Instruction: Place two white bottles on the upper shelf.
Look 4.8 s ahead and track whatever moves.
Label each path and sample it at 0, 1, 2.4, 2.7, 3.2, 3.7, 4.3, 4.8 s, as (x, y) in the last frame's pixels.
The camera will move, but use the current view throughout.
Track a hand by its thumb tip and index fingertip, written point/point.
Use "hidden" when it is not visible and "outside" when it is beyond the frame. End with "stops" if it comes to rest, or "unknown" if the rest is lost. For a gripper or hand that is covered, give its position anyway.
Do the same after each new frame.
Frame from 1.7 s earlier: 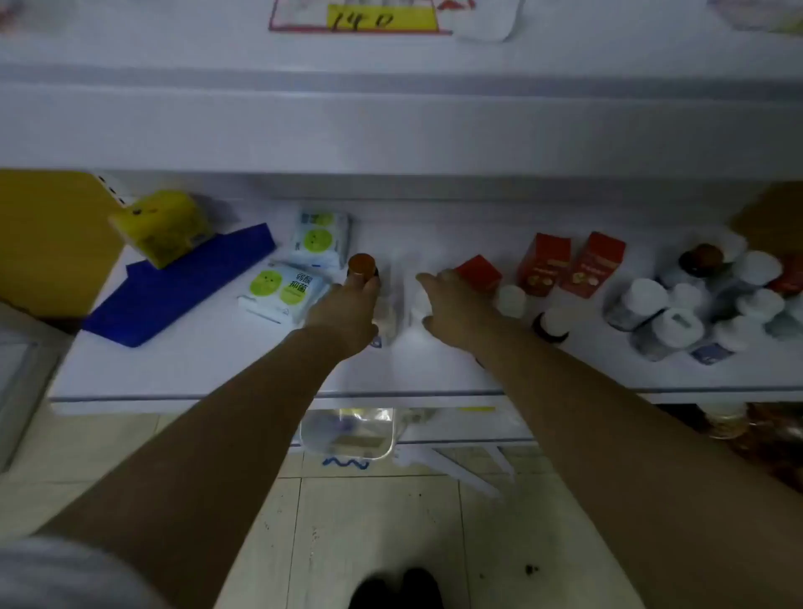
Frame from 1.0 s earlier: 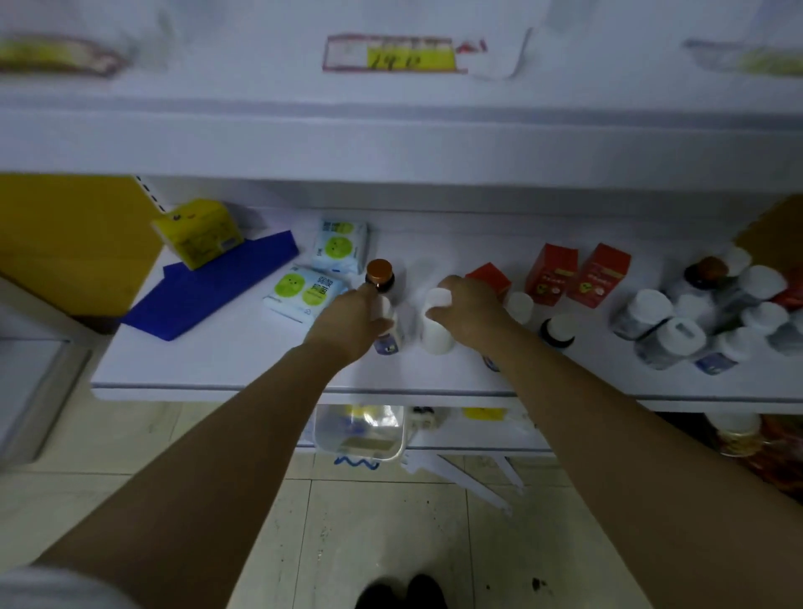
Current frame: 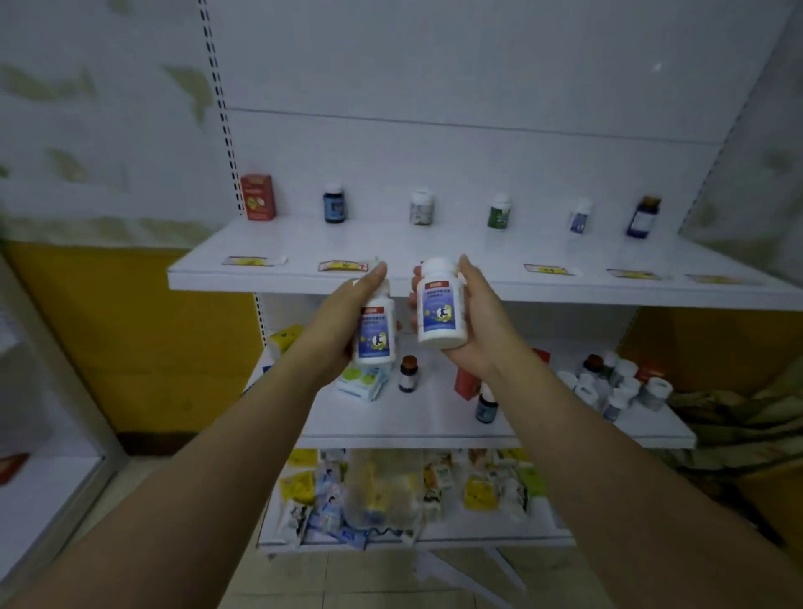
white bottle with blue label: (374, 326) (583, 213) (665, 208) (614, 220) (592, 222) stops
white bottle with blue label: (440, 303) (672, 207) (694, 206) (642, 215) (612, 221) (600, 215) stops
left hand: (391, 268)/(398, 286) (627, 125)/(613, 166) (687, 205)/(678, 206) (637, 223)/(610, 212) (599, 231)/(581, 219) (597, 231)/(587, 222) (602, 233)/(575, 223) (596, 237)/(571, 228)
right hand: (456, 255)/(416, 273) (671, 153)/(652, 164) (683, 189)/(685, 189) (626, 215)/(637, 199) (605, 224)/(613, 211) (594, 215)/(604, 208) (610, 228)/(615, 217) (633, 236)/(629, 221)

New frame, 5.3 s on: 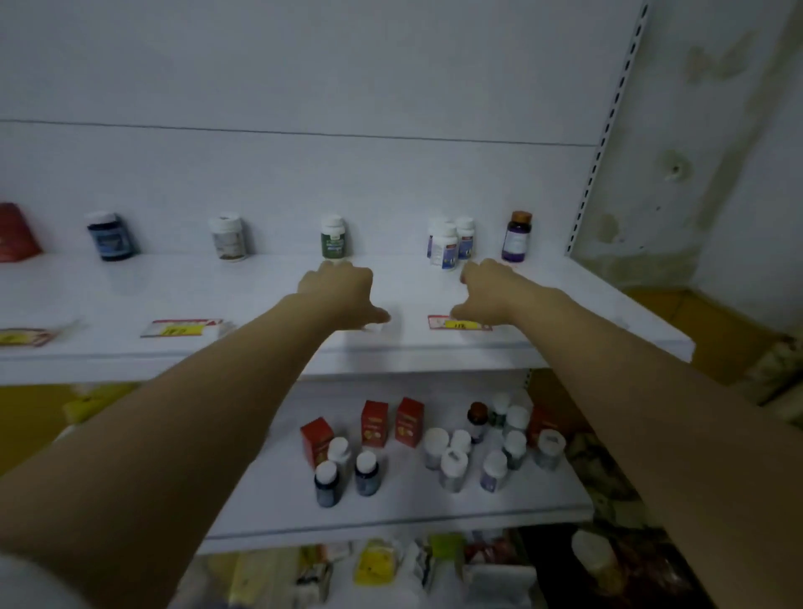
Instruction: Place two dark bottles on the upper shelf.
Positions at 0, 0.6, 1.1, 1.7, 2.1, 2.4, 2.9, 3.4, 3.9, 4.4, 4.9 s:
dark bottle with light blue label: (327, 483) (327, 483) (327, 483) (330, 483) (321, 486) (274, 490) outside hidden hidden hidden outside
dark bottle with light blue label: (366, 473) (366, 473) (366, 473) (361, 472) (354, 471) (324, 476) (35, 532) outside hidden hidden outside
left hand: (391, 311)/(360, 286) (327, 479)/(305, 455) (306, 517)/(289, 487) (332, 487)/(326, 464) (331, 487)/(317, 467) (294, 498)/(280, 476) outside/(18, 460) unknown
right hand: (451, 311)/(464, 280) (392, 470)/(406, 431) (367, 499)/(373, 458) (355, 478)/(362, 450) (350, 469)/(357, 448) (311, 466)/(327, 449) (9, 442)/(66, 453) outside unknown

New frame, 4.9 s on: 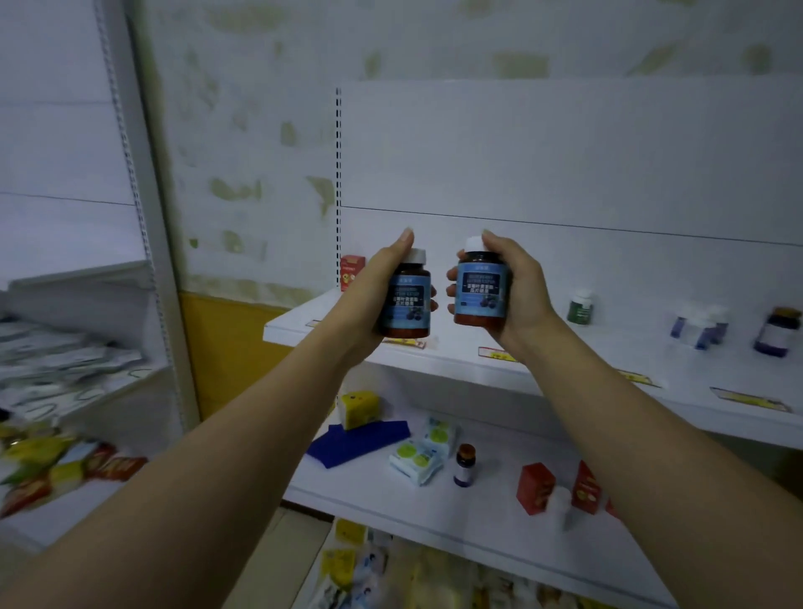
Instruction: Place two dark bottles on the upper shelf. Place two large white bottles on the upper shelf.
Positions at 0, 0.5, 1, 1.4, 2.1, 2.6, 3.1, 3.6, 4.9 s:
dark bottle with light blue label: (406, 295) (356, 247) (391, 256) (402, 280) (411, 288) stops
dark bottle with light blue label: (481, 284) (400, 250) (427, 255) (430, 281) stops
left hand: (412, 232)/(427, 264) (359, 204)/(374, 226) (402, 259)/(402, 243) (409, 286)/(413, 267) (415, 294)/(413, 283) (420, 300)/(409, 287) (390, 299)/(384, 289) (403, 322)/(406, 305) (673, 552)/(652, 512)
right hand: (478, 237)/(458, 260) (397, 219)/(385, 233) (416, 237)/(419, 242) (418, 286)/(430, 270) (429, 287)/(437, 280) (422, 295)/(441, 286) (426, 300)/(444, 294) (440, 337)/(467, 328) (779, 606)/outside

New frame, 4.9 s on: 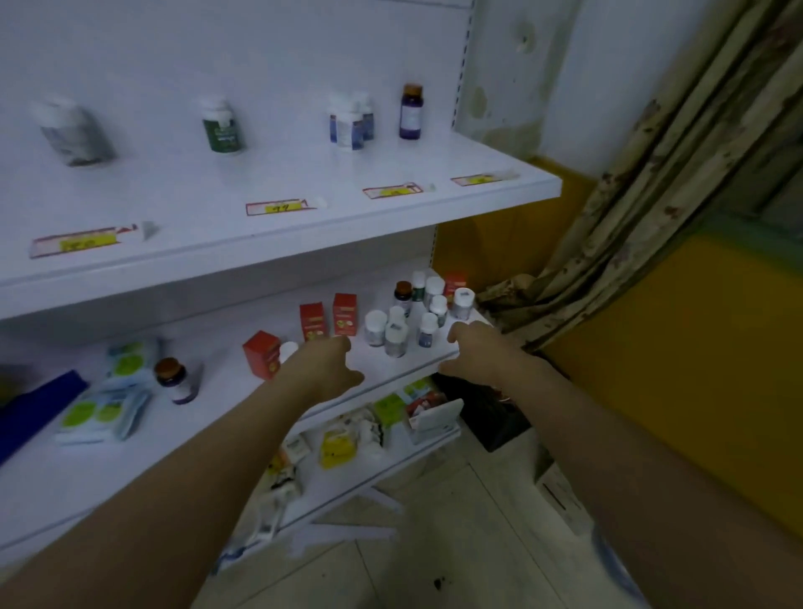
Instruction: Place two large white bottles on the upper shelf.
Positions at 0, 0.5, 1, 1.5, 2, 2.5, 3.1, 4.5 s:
large white bottle with gold label: (375, 328) (375, 328) (375, 328) (380, 314) (386, 302) (332, 337) outside outside
large white bottle with gold label: (397, 339) (397, 339) (397, 339) (404, 316) (418, 292) (413, 317) (267, 288) outside
left hand: (364, 371)/(346, 341) (365, 331)/(353, 316) (375, 331)/(373, 300) (388, 318)/(377, 296) (405, 298)/(387, 287) (364, 292)/(342, 296) unknown
right hand: (436, 366)/(451, 349) (405, 331)/(412, 317) (386, 342)/(393, 319) (401, 317)/(402, 306) (405, 287)/(408, 284) (405, 280)/(385, 281) (280, 115)/(184, 185) outside

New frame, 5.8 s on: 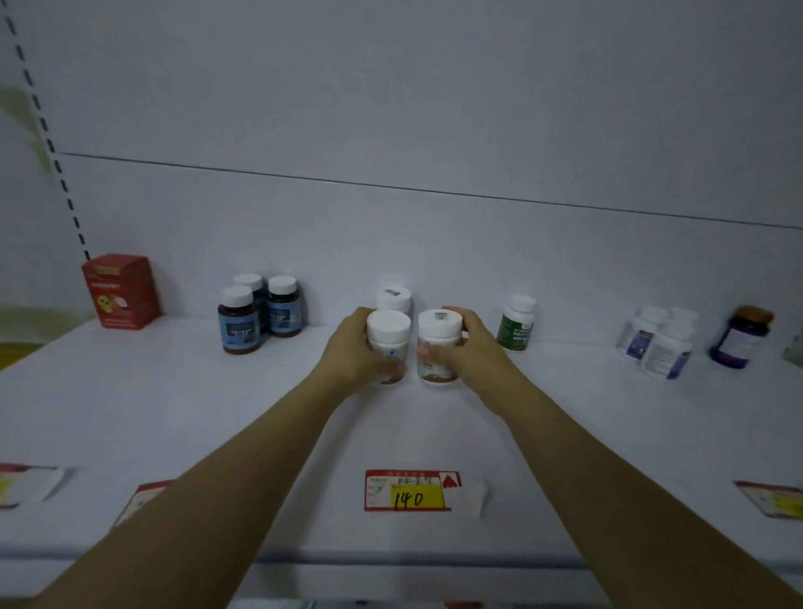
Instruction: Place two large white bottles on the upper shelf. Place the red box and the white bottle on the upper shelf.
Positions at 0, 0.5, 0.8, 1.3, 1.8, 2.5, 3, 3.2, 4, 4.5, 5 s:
large white bottle with gold label: (388, 347) (392, 334) stops
large white bottle with gold label: (439, 347) (430, 328) (426, 316) (427, 312) (429, 321) stops
red box with yellow chick: (463, 582) (463, 582) (463, 582) (463, 582) (463, 582) (463, 582) (463, 582) (463, 582) (463, 582) (466, 588) outside
left hand: (404, 368)/(387, 322) (416, 362)/(392, 317) (410, 354)/(386, 316) (410, 353)/(384, 316) (389, 371)/(359, 339) (408, 603)/(380, 514) outside outside outside/(437, 570) (480, 594)/(456, 560) outside/(458, 605)
right hand: (417, 345)/(437, 310) (412, 338)/(437, 313) (419, 323)/(439, 305) (407, 328)/(427, 317) (442, 362)/(453, 340) (535, 566)/(544, 496) outside outside outside/(512, 572) outside/(513, 584) outside/(539, 607)

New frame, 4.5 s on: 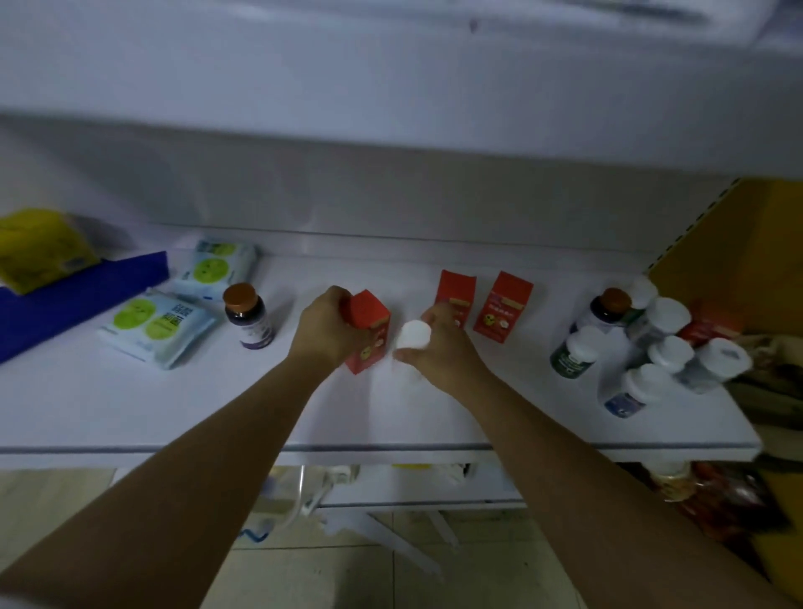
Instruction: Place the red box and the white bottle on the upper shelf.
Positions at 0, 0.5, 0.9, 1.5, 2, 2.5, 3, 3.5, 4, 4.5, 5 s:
red box with yellow chick: (366, 330) (326, 369) (56, 558) hidden hidden hidden hidden outside outside outside outside
white bottle with blue label: (412, 348) (411, 353) hidden hidden hidden hidden hidden outside outside outside outside
left hand: (375, 330)/(353, 300) (345, 370)/(299, 309) unknown
right hand: (394, 352)/(419, 321) (408, 316)/(410, 306) unknown

